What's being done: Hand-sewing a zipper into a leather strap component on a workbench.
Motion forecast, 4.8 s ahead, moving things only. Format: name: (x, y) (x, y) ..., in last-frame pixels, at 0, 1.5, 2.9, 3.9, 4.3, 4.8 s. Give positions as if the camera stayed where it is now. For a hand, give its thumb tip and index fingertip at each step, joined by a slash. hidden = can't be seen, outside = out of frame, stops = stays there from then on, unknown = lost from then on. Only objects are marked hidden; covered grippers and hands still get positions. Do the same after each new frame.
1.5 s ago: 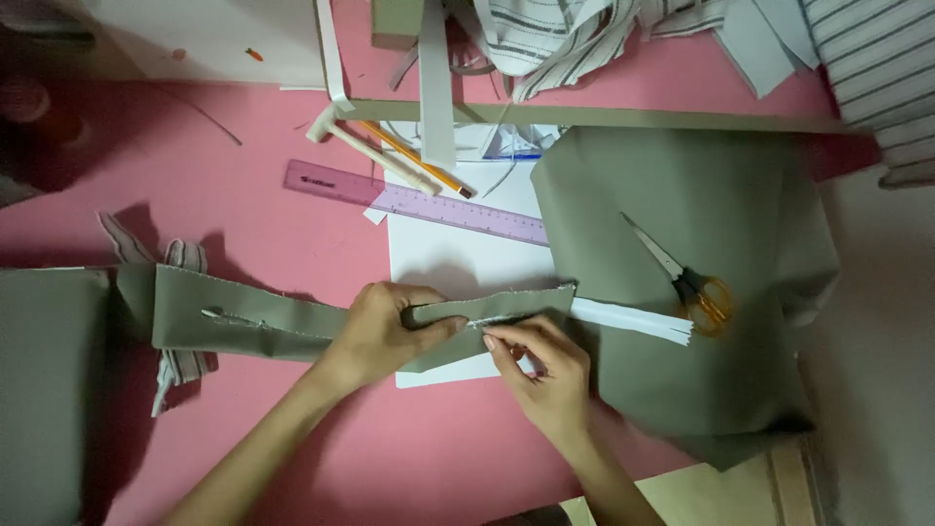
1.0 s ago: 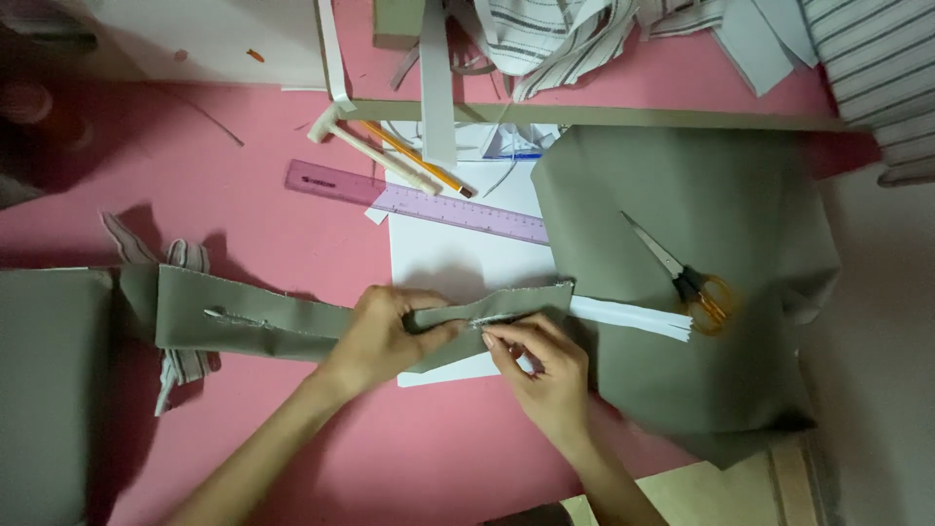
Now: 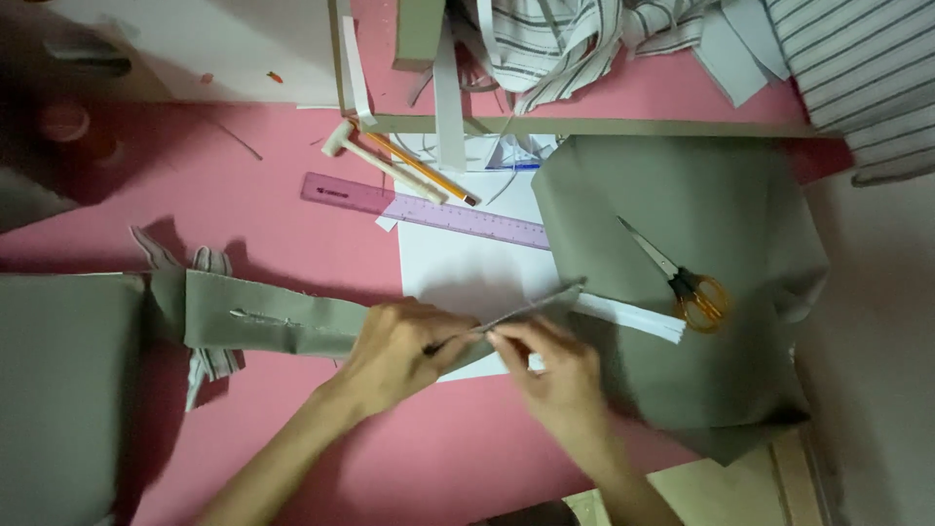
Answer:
olive leather strap with white zipper: (465, 348) (435, 332) (412, 328) (420, 336) (427, 336) (419, 359)
left hand: (474, 333)/(476, 340) (461, 354)/(461, 344) (457, 342)/(457, 343) (446, 360)/(448, 355) (453, 359)/(450, 358) (453, 384)/(444, 366)
right hand: (495, 337)/(491, 333) (639, 208)/(635, 218) outside (503, 348)/(475, 330) (513, 342)/(488, 322) (516, 300)/(516, 300)

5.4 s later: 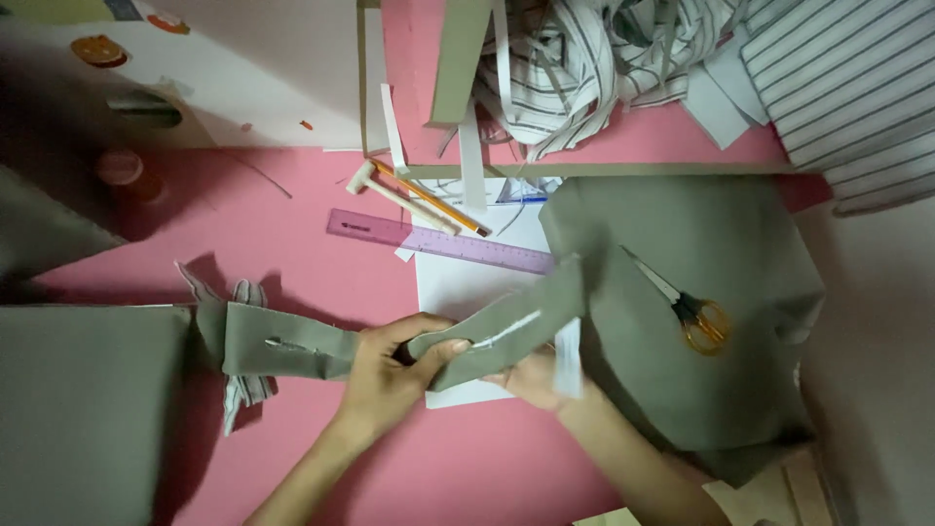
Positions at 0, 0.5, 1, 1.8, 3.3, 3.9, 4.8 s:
sewing needle with white thread: hidden hidden hidden hidden (519, 370) (575, 399) hidden
left hand: (463, 342)/(461, 340) (450, 351)/(449, 345) (444, 354)/(445, 356) (457, 360)/(452, 364) (450, 339)/(450, 334) (456, 338)/(458, 332) (454, 339)/(450, 331)
right hand: (467, 359)/(466, 354) (477, 361)/(473, 356) (474, 364)/(470, 357) (466, 365)/(461, 355) (547, 403)/(521, 370) (567, 413)/(574, 388) (779, 482)/(802, 523)

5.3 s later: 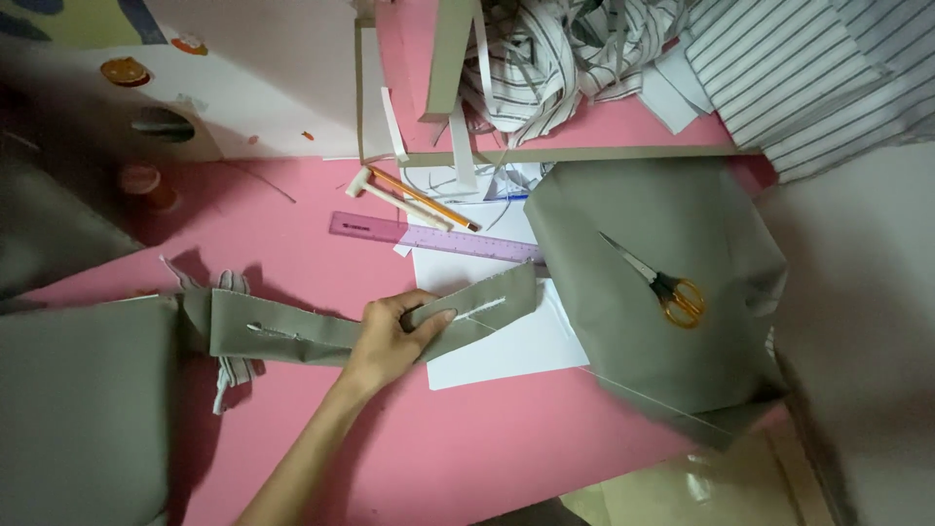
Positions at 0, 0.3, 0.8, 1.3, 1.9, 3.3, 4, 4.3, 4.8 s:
olive leather strap with white zipper: (424, 314) (425, 315) (424, 317) (422, 315) (421, 315) (422, 319) (434, 331) (438, 338) (434, 323)
left hand: (445, 320)/(445, 317) (452, 327)/(449, 322) (450, 330)/(443, 334) (449, 325)/(427, 338) (446, 320)/(417, 339) (448, 323)/(445, 335) (449, 332)/(455, 334) (459, 336)/(448, 348) (450, 320)/(458, 326)

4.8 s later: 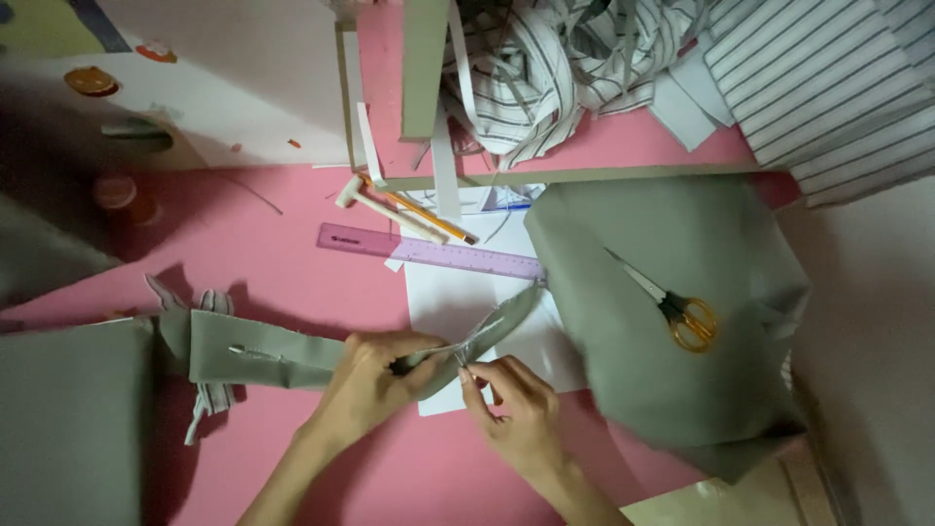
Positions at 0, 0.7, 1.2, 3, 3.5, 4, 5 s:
olive leather strap with white zipper: (424, 358) (433, 375) (408, 364) (391, 361) (388, 366) (397, 388) (346, 377)
left hand: (441, 356)/(449, 360) (450, 377)/(466, 369) (429, 377)/(436, 371) (426, 373)/(419, 378) (418, 380)/(426, 374) (432, 406)/(432, 400) (424, 406)/(431, 404)
right hand: (466, 372)/(466, 377) (465, 388)/(469, 401) (598, 263)/(569, 267) (869, 321)/(886, 314) unknown

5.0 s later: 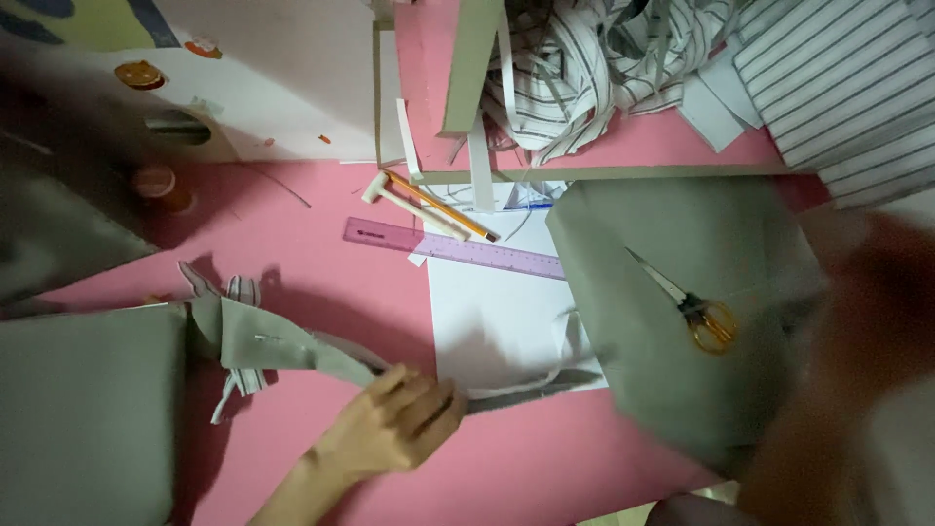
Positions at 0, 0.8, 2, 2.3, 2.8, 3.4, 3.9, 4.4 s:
olive leather strap with white zipper: (373, 368) (379, 379) (448, 388) (442, 374) (437, 375) (436, 371) (436, 372) (430, 351)
sewing needle with white thread: hidden (524, 382) (487, 371) hidden hidden hidden hidden hidden
left hand: (447, 399)/(454, 398) (452, 415)/(462, 408) (474, 401)/(463, 398) (472, 388)/(448, 401) (470, 394)/(454, 404) (471, 387)/(447, 403) (467, 386)/(454, 392) (450, 369)/(453, 354)
right hand: (798, 306)/(798, 269) (558, 393)/(532, 394) (498, 375)/(487, 380) (502, 377)/(485, 377) (493, 377)/(497, 385) (490, 366)/(499, 386) (502, 373)/(497, 388) (543, 307)/(520, 302)

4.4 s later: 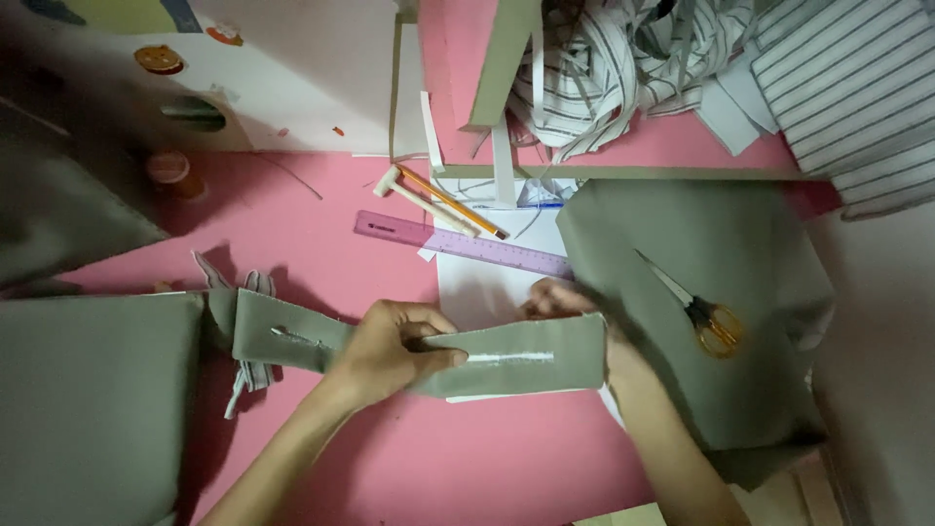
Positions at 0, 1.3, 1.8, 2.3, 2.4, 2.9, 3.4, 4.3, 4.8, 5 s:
olive leather strap with white zipper: (438, 343) (462, 320) (464, 319) (461, 316) (468, 320) (475, 348) (482, 375) (462, 339) (464, 372) (471, 374)
sewing needle with white thread: hidden (618, 303) (615, 308) (618, 308) (621, 307) (675, 279) (711, 261) (816, 310) (899, 298) (779, 257)
left hand: (458, 362)/(461, 346) (472, 328)/(454, 333) (464, 326)/(458, 335) (469, 331)/(468, 332) (472, 329)/(471, 329) (481, 341)/(479, 348) (449, 356)/(487, 370) (449, 322)/(468, 327) (435, 354)/(474, 359) (430, 353)/(469, 363)
right hand: (551, 304)/(528, 298) (615, 302)/(613, 301) (612, 305)/(610, 304) (612, 306)/(611, 303) (617, 304)/(616, 301) (659, 276)/(655, 275) (711, 253)/(705, 268) (840, 318)/(834, 296) (910, 287)/(889, 293) (794, 249)/(799, 259)

